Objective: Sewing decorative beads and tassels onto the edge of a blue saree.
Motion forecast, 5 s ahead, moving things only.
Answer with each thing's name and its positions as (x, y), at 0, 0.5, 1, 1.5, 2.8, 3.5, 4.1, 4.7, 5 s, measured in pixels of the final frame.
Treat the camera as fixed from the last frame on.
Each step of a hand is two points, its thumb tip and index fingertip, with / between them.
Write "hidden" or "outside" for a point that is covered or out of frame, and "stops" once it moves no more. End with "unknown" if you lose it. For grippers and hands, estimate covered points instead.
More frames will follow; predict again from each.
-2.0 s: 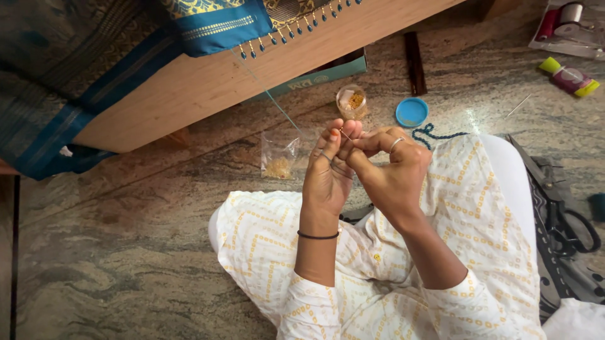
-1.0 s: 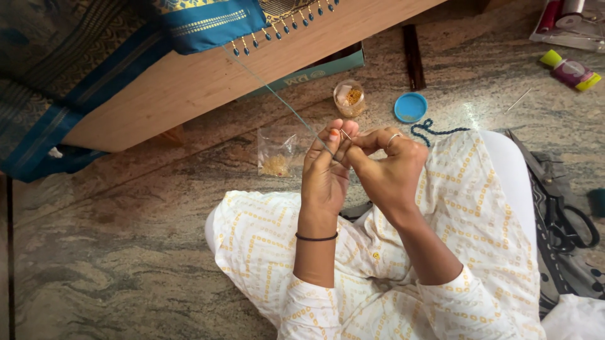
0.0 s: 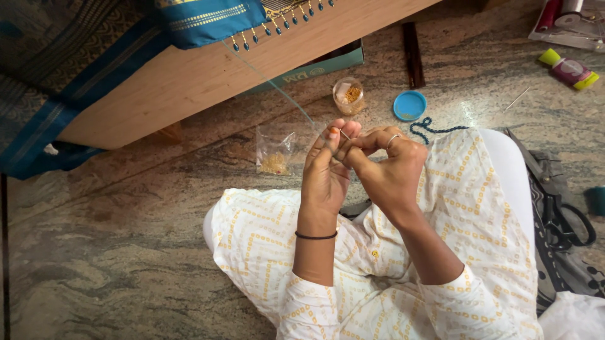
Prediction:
teal thread: (287, 97) (286, 99) (282, 107) (286, 99) (289, 98) (294, 98) (293, 100) (299, 97) (281, 109)
left hand: (333, 134)/(339, 124) (331, 135)/(340, 124) (330, 134)/(342, 122) (330, 135)/(342, 123) (328, 134)/(340, 122) (331, 137)/(346, 123) (332, 137)/(348, 125) (331, 137)/(347, 127) (298, 158)/(307, 148)
right hand: (356, 147)/(359, 142) (357, 147)/(360, 140) (358, 150)/(358, 142) (358, 149)/(359, 144) (356, 147)/(358, 139) (355, 148)/(359, 141) (353, 147)/(360, 140) (360, 151)/(361, 141) (368, 154)/(369, 147)

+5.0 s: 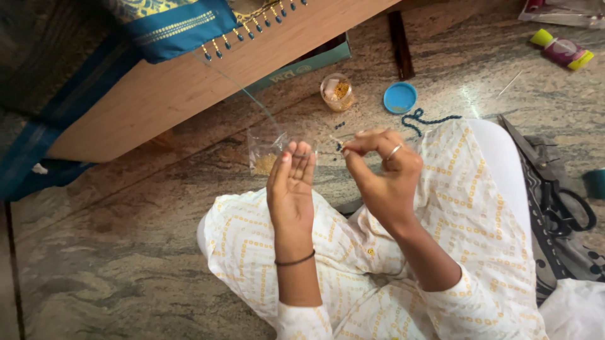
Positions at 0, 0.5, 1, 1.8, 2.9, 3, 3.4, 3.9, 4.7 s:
sewing needle: (337, 141) (288, 205) (284, 211) hidden (408, 134) (407, 132) (398, 128) (415, 125) hidden
teal thread: (264, 110) (257, 134) (261, 147) (255, 111) (259, 136) (257, 137) (250, 134) (272, 113) (309, 127)
left hand: (285, 158)/(294, 147) (274, 205)/(287, 187) (274, 208)/(288, 190) (310, 190)/(307, 178) (274, 114)/(278, 111) (277, 115)/(280, 112) (282, 114)/(284, 117) (331, 134)/(334, 135) (381, 189)/(383, 186)
right hand: (351, 151)/(352, 144) (301, 211)/(303, 208) (294, 219)/(298, 215) (325, 191)/(321, 181) (417, 124)/(414, 123) (416, 123)/(413, 124) (406, 124)/(404, 122) (427, 118)/(424, 118) (434, 209)/(435, 204)

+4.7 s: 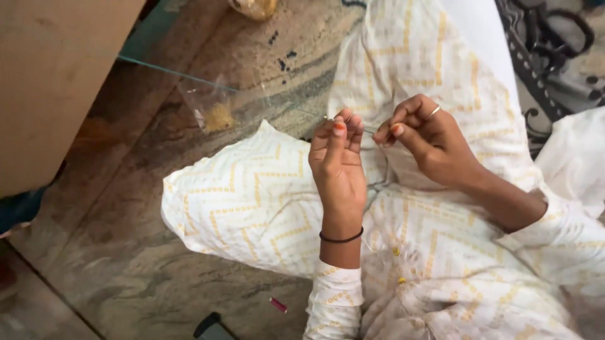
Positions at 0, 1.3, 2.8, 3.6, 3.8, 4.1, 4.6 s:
teal thread: (232, 90) (216, 80) (199, 70) (199, 96) (250, 123) (252, 125) (256, 128)
left hand: (335, 128)/(337, 124) (310, 152)/(314, 147) (363, 190)/(364, 183) (265, 180)/(267, 172) stops
right hand: (398, 127)/(398, 122) (373, 178)/(367, 173) (373, 191)/(363, 183) (284, 209)/(298, 194) (286, 203)/(304, 192) (291, 198)/(302, 191) (292, 197)/(299, 189)

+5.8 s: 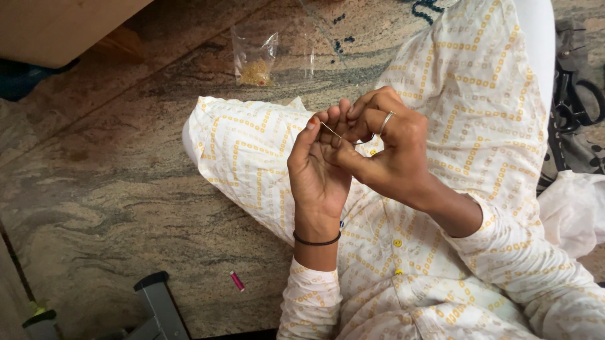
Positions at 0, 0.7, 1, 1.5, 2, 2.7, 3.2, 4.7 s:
teal thread: (331, 45) (316, 41) (296, 7) (302, 13) (307, 19) (328, 44) (320, 51) outside
left hand: (314, 124)/(321, 116) (315, 121)/(325, 114) (315, 121)/(325, 115) (315, 123)/(326, 115) (316, 122)/(327, 114) (315, 124)/(326, 117) (314, 124)/(327, 116) (279, 6)/outside
right hand: (338, 145)/(353, 139) (339, 147)/(355, 138) (338, 145)/(358, 139) (337, 146)/(358, 141) (341, 145)/(355, 138) (340, 142)/(359, 138) (334, 143)/(358, 139) (387, 162)/(385, 164)

